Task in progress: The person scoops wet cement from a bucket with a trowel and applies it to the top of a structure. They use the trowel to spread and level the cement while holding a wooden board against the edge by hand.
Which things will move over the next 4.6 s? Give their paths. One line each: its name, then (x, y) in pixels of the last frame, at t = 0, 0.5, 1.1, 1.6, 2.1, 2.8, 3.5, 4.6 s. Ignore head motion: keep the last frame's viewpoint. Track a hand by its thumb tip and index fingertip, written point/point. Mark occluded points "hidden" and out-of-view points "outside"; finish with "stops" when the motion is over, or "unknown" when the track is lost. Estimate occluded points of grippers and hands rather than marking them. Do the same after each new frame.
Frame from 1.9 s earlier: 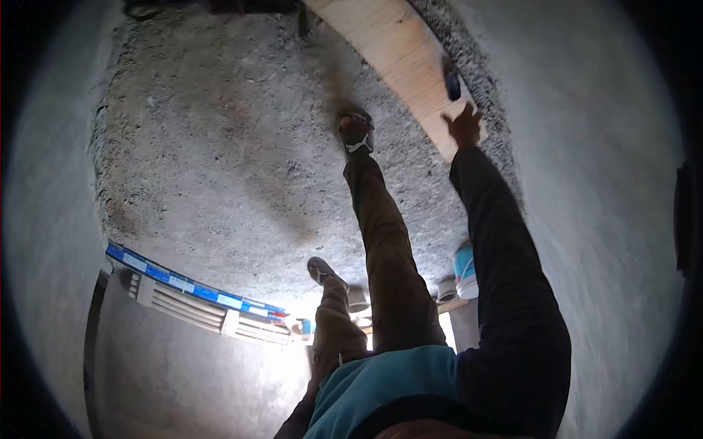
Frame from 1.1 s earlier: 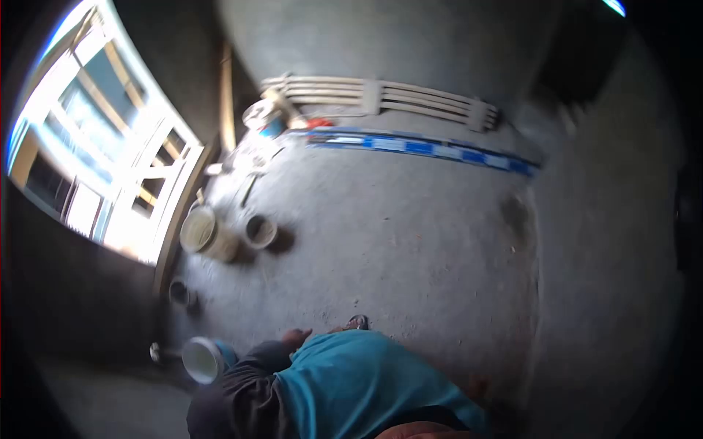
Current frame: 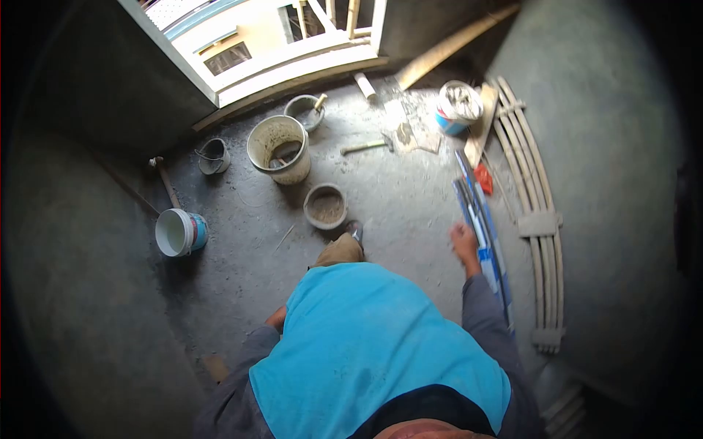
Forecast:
left hand: (289, 294)/(299, 301) (337, 172)/(333, 182) (386, 105)/(381, 108) (372, 35)/(369, 52) (341, 19)/(347, 34) (344, 15)/(350, 25) (328, 58)/(323, 73) (287, 156)/(283, 161)
right hand: (449, 230)/(454, 226) (438, 210)/(441, 216) (449, 111)/(450, 116) (432, 92)/(436, 101) (394, 16)/(405, 26) (380, 8)/(392, 11) (335, 18)/(343, 15) (340, 62)/(339, 60)

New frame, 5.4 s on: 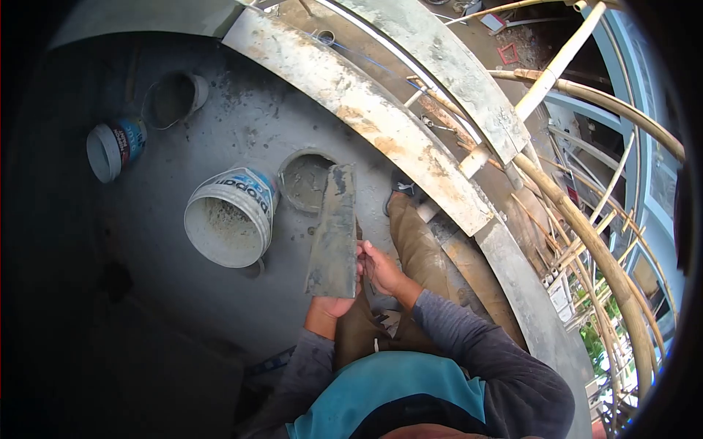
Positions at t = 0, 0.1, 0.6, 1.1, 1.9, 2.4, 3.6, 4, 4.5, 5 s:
rectangular steel finishing trowel: (335, 233) (384, 225) (483, 228) (498, 201) (495, 192) (479, 177) (465, 172) (429, 129) (445, 138) (465, 168)
left hand: (329, 250)/(351, 244) (377, 245)/(396, 242) (440, 238)/(435, 247) (392, 74)/(356, 81) unknown
right hand: (367, 239)/(355, 252) (400, 232)/(388, 247) (486, 239)/(470, 234) (504, 208)/(504, 209) (497, 183)/(496, 191) (482, 169)/(479, 176) (467, 160)/(467, 168) (431, 119)/(429, 126) (450, 131)/(448, 137) (466, 158)/(465, 164)

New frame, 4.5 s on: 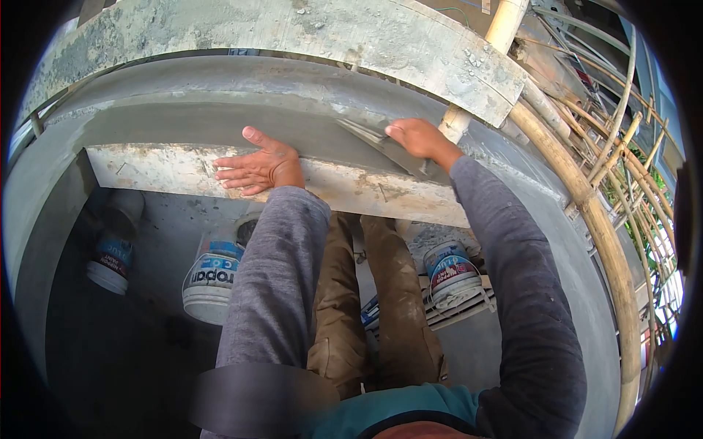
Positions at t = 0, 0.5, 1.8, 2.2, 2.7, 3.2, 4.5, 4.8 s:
rectangular steel finishing trowel: (383, 147) (435, 162) (411, 162) (374, 165) (344, 156) (356, 150) (422, 177) (500, 175)
right hand: (390, 127)/(394, 132) (434, 141)/(437, 144) (408, 141)/(411, 143) (380, 147)/(379, 146) (347, 137)/(347, 136) (360, 130)/(363, 133) (427, 161)/(426, 159) (515, 178)/(501, 170)

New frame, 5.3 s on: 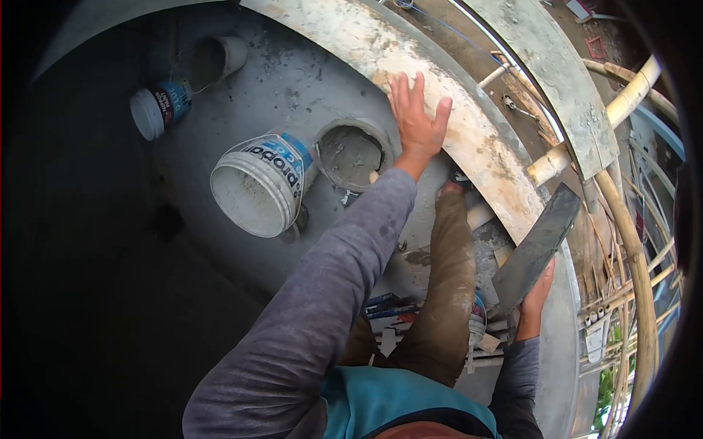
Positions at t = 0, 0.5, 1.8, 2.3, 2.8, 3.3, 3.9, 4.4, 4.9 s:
rectangular steel finishing trowel: (535, 250) (366, 216) (374, 206) (566, 204) (559, 219) (561, 206) (557, 186) (538, 180) (541, 185)
left hand: (451, 99)/(417, 72) (332, 288)/(322, 266) (334, 268)/(327, 260) (411, 28)/(373, 47) unknown
right hand: (546, 256)/(539, 244) (369, 205)/(380, 210) (379, 197)/(374, 197) (584, 197)/(574, 199) (572, 216)/(569, 219) (573, 200)/(572, 206) (568, 175)/(564, 182) (548, 167)/(548, 175) (550, 172)/(551, 182)

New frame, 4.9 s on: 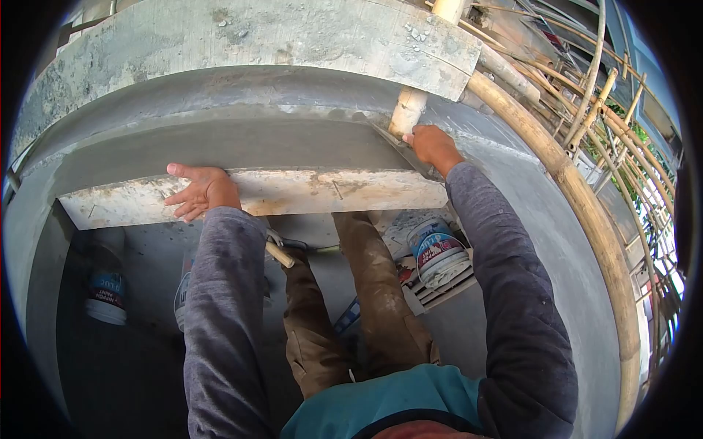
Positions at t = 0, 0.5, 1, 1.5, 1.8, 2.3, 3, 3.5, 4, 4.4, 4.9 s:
rectangular steel finishing trowel: (405, 151) (417, 151) (385, 168) (376, 163) (413, 155) (350, 168) (378, 152) (402, 140) (388, 164) (366, 169) (371, 156)
right hand: (406, 134)/(416, 136) (422, 138)/(430, 137) (392, 145)/(404, 146) (374, 146)/(386, 144) (415, 138)/(423, 139) (346, 148)/(357, 146) (372, 132)/(383, 130) (403, 118)/(413, 125) (391, 142)/(396, 145) (371, 149)/(379, 147) (367, 137)/(380, 140)

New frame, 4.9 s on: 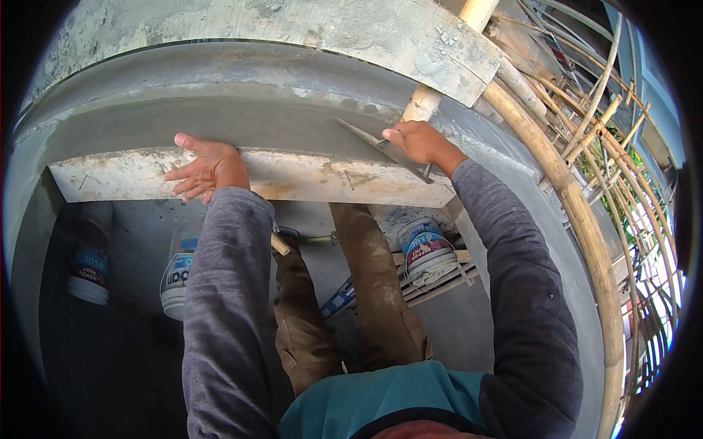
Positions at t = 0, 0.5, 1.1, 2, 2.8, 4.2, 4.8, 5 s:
rectangular steel finishing trowel: (386, 150) (405, 160) (348, 166) (303, 144) (310, 153) (328, 155) (303, 133) (396, 154)
right hand: (385, 130)/(395, 135) (406, 137)/(412, 141) (350, 145)/(357, 144) (302, 120)/(316, 122) (305, 133)/(322, 132) (337, 141)/(338, 135) (298, 116)/(312, 118) (392, 133)/(403, 137)

